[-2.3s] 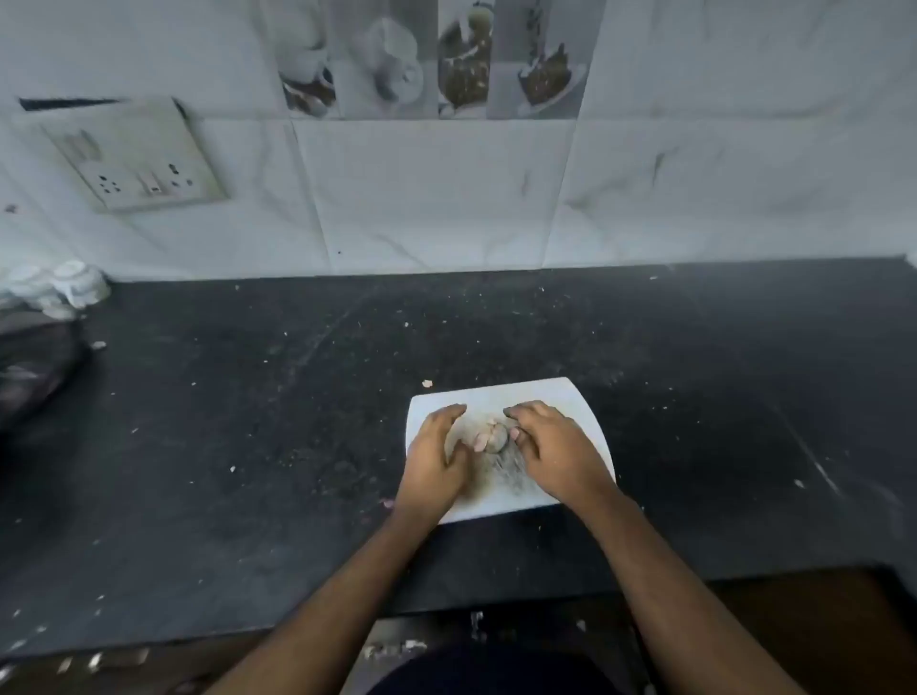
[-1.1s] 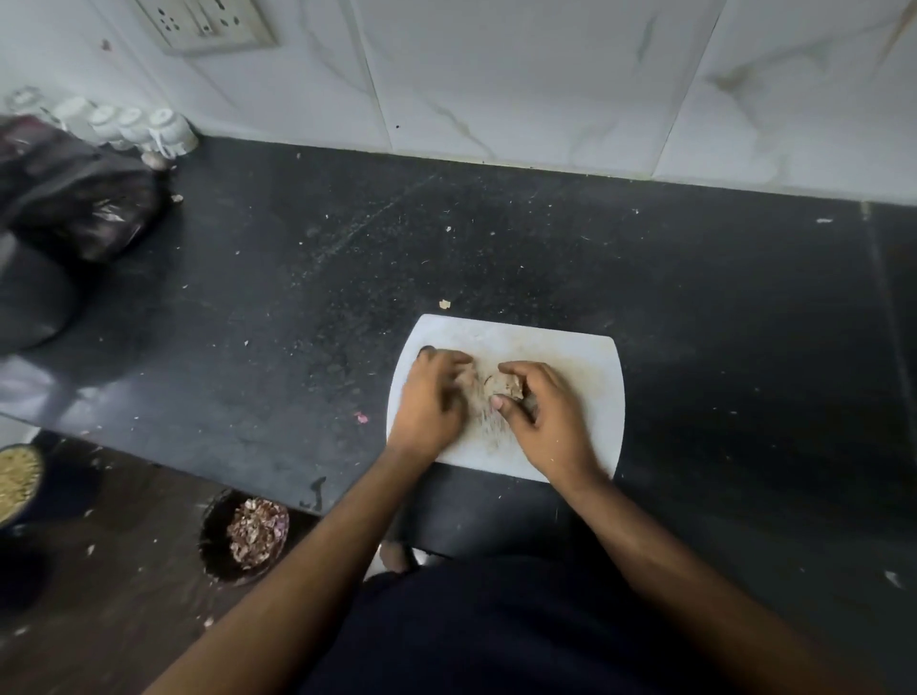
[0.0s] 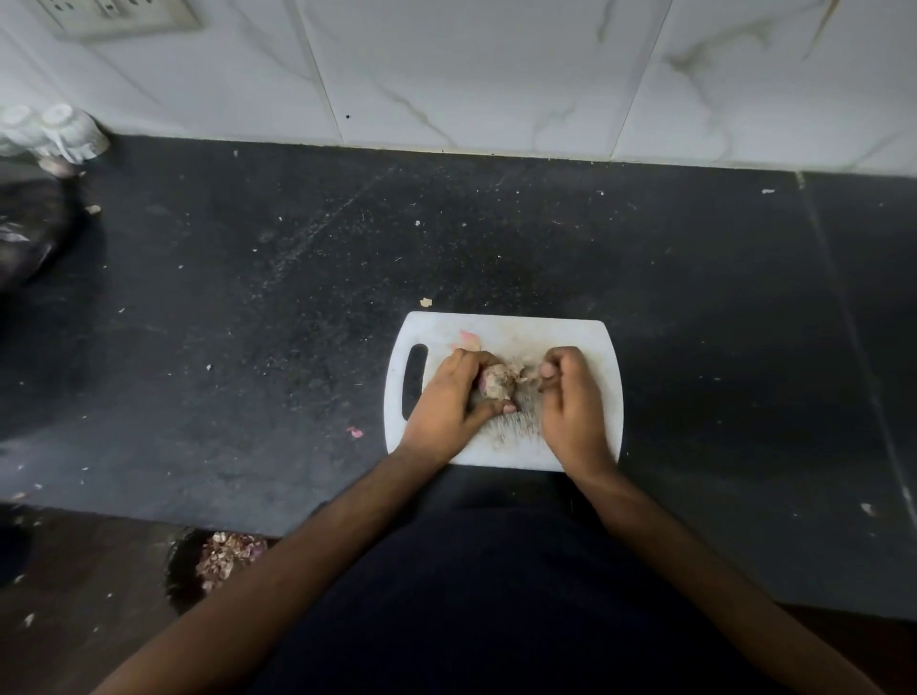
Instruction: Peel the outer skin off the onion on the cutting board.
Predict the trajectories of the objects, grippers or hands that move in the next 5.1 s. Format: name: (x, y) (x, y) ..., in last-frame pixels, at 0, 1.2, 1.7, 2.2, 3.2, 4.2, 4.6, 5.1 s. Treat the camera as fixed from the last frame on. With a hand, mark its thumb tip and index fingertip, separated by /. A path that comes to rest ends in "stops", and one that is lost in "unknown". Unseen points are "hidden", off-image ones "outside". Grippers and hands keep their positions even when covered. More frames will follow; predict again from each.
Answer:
small onion: (496, 383) (488, 398) (490, 404) (493, 392) (495, 381) (494, 375) (494, 384) (501, 391)
left hand: (515, 404)/(498, 364) (454, 373)/(458, 371) (521, 426)/(498, 376) (515, 406)/(502, 377) (496, 395)/(497, 364) (495, 388)/(495, 355) (493, 395)/(497, 365) (494, 403)/(500, 388)
right hand: (550, 369)/(541, 368) (533, 367)/(529, 368) (492, 395)/(488, 381) (504, 379)/(504, 368) (517, 391)/(517, 378) stops

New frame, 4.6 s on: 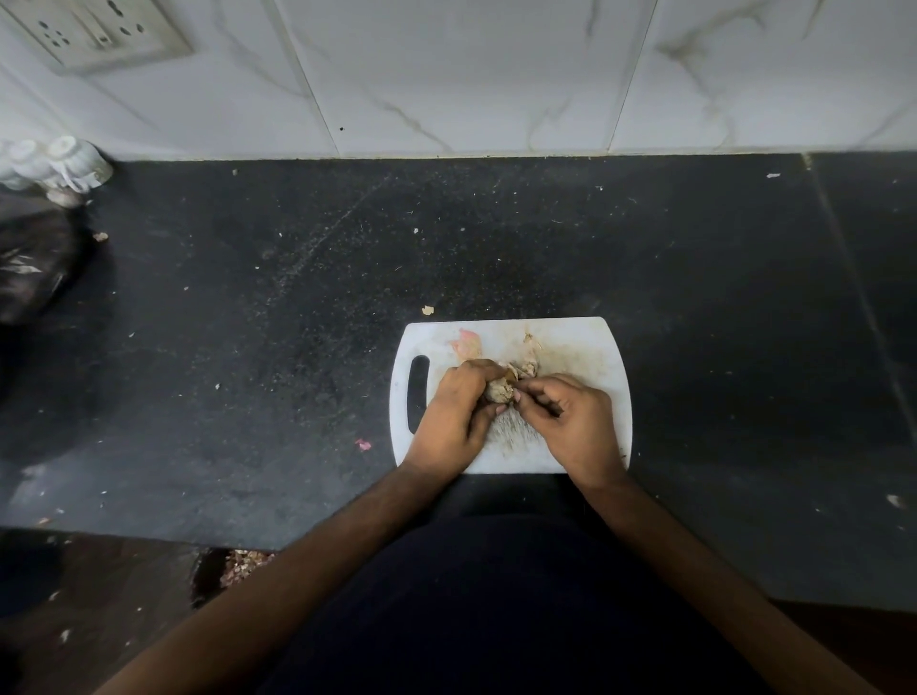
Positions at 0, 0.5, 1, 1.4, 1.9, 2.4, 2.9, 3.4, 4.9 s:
left hand: (499, 401)/(501, 370) (500, 408)/(504, 394) (501, 400)/(503, 362) (507, 400)/(515, 370) (506, 399)/(508, 371) (505, 394)/(507, 359) (517, 400)/(510, 365) (512, 404)/(515, 380) (518, 404)/(513, 379)
right hand: (521, 395)/(520, 381) (525, 390)/(525, 376) (523, 387)/(520, 374) (533, 388)/(531, 373) (536, 379)/(537, 370) (537, 379)/(524, 359) (528, 387)/(529, 375) stops

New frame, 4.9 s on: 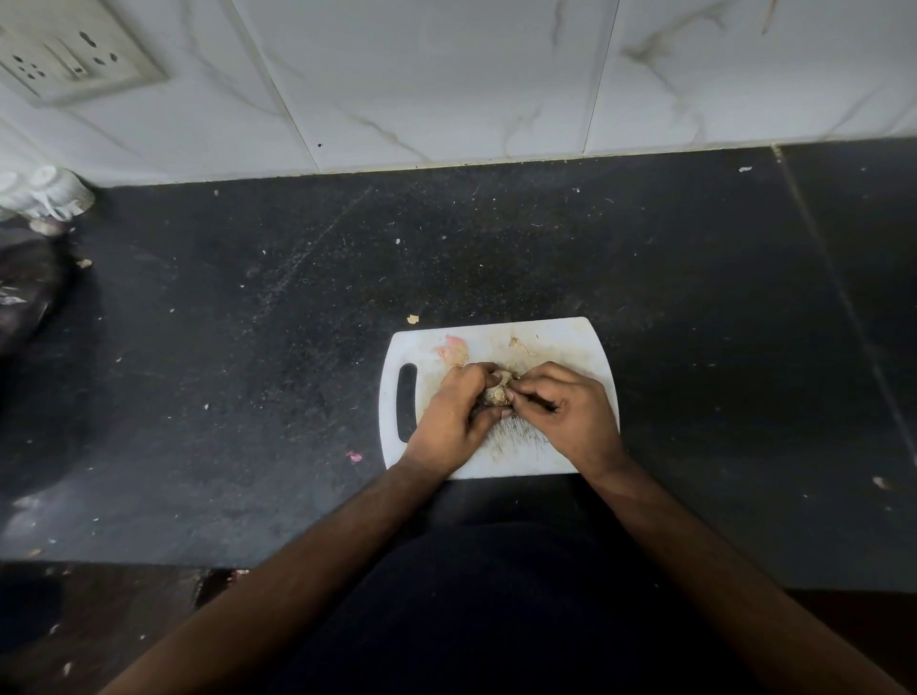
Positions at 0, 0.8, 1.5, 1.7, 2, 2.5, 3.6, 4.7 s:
left hand: (505, 408)/(499, 383) (510, 407)/(493, 380) (507, 399)/(496, 379) (506, 402)/(493, 394) (494, 398)/(482, 399) (470, 384)/(474, 388) (507, 403)/(501, 368) (499, 397)/(495, 365)
right hand: (515, 393)/(514, 381) (538, 370)/(528, 352) (517, 370)/(520, 374) (530, 361)/(527, 363) (510, 384)/(502, 358) (496, 407)/(504, 377) (517, 402)/(514, 383) (509, 383)/(504, 367)

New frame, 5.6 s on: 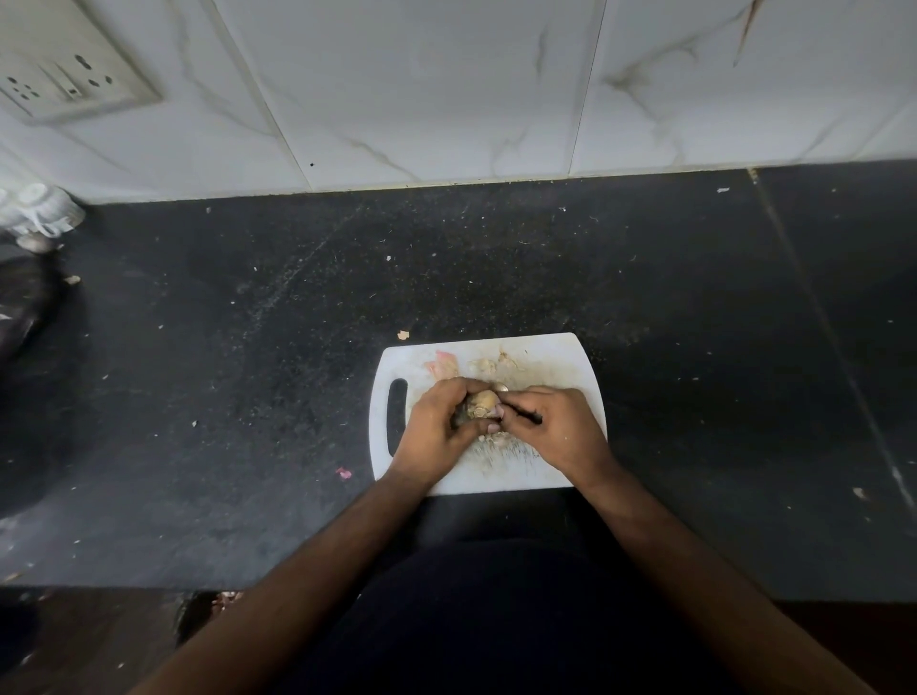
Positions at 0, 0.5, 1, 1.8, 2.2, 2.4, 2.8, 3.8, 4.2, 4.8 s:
left hand: (497, 424)/(492, 389) (494, 426)/(482, 389) (486, 410)/(485, 371) (488, 414)/(484, 375) (497, 415)/(478, 360) (490, 415)/(481, 384) (491, 412)/(484, 392) (489, 413)/(486, 383) (489, 416)/(489, 393) (486, 410)/(483, 376)
right hand: (498, 409)/(493, 397) (515, 393)/(510, 393) (505, 394)/(497, 384) (509, 389)/(503, 377) (499, 404)/(495, 377) (506, 402)/(498, 382) (498, 408)/(499, 384) (503, 398)/(495, 374) (502, 403)/(502, 381) (532, 386)/(523, 362)

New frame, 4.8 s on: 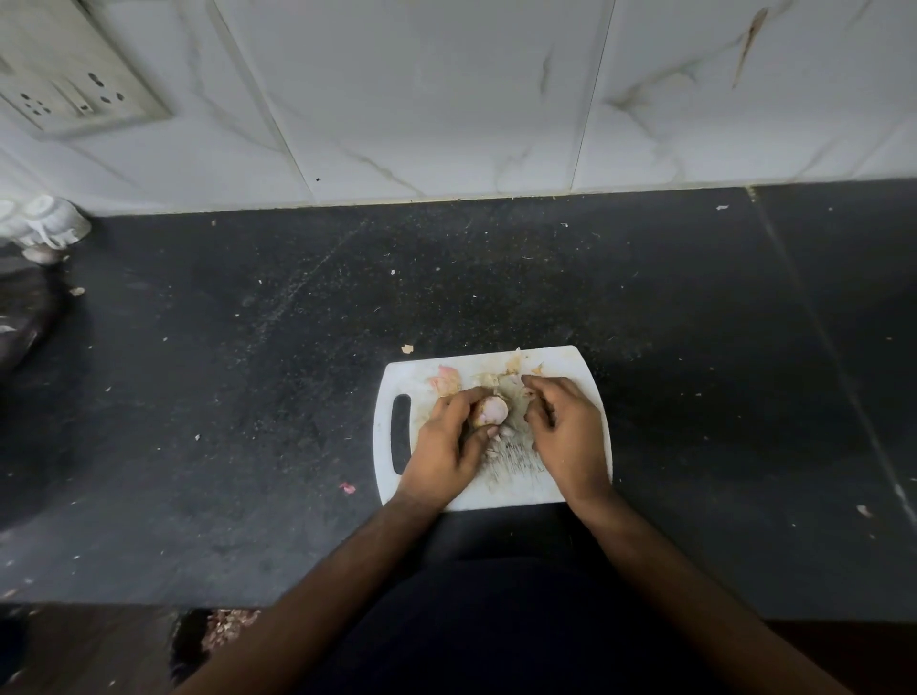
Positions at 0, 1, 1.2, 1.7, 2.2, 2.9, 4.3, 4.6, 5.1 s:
small onion: (491, 411) (486, 415) (487, 416) (491, 419) (487, 415) (488, 416) (482, 416) (483, 420) (477, 426)
left hand: (491, 425)/(488, 391) (487, 426)/(482, 399) (486, 426)/(481, 399) (490, 428)/(491, 401) (492, 427)/(487, 399) (485, 425)/(480, 416) (484, 426)/(477, 409) (488, 435)/(485, 406) (489, 439)/(475, 424)
right hand: (537, 400)/(528, 376) (507, 412)/(497, 391) (503, 414)/(494, 393) (526, 405)/(512, 384) (503, 411)/(496, 391) (515, 406)/(513, 396) (506, 417)/(491, 395) (508, 409)/(495, 397) (504, 413)/(505, 413)

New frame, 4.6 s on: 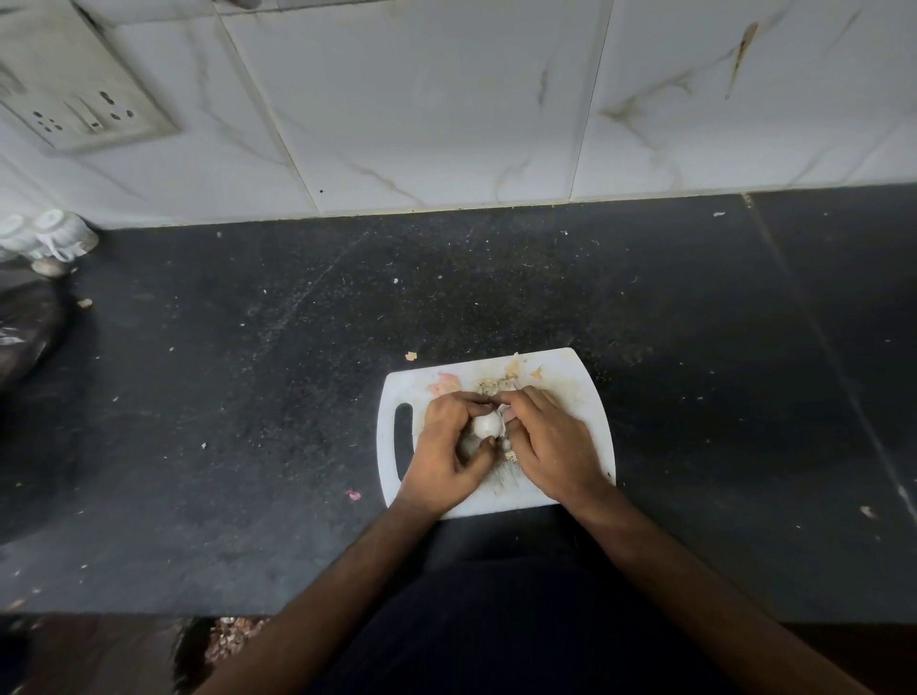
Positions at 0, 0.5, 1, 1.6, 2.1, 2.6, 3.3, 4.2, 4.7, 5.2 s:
left hand: (492, 440)/(489, 412) (493, 444)/(479, 430) (494, 444)/(482, 408) (496, 435)/(486, 420) (498, 437)/(489, 407) (499, 449)/(486, 430) (499, 445)/(493, 416) (482, 459)/(472, 419) (495, 446)/(476, 424) (491, 446)/(479, 421)
right hand: (511, 415)/(498, 402) (508, 419)/(508, 418) (501, 421)/(491, 402) (508, 424)/(496, 407) (520, 420)/(499, 401) (502, 422)/(498, 413) (523, 424)/(500, 407) (506, 425)/(496, 418) (501, 440)/(487, 416) (495, 435)/(497, 424)

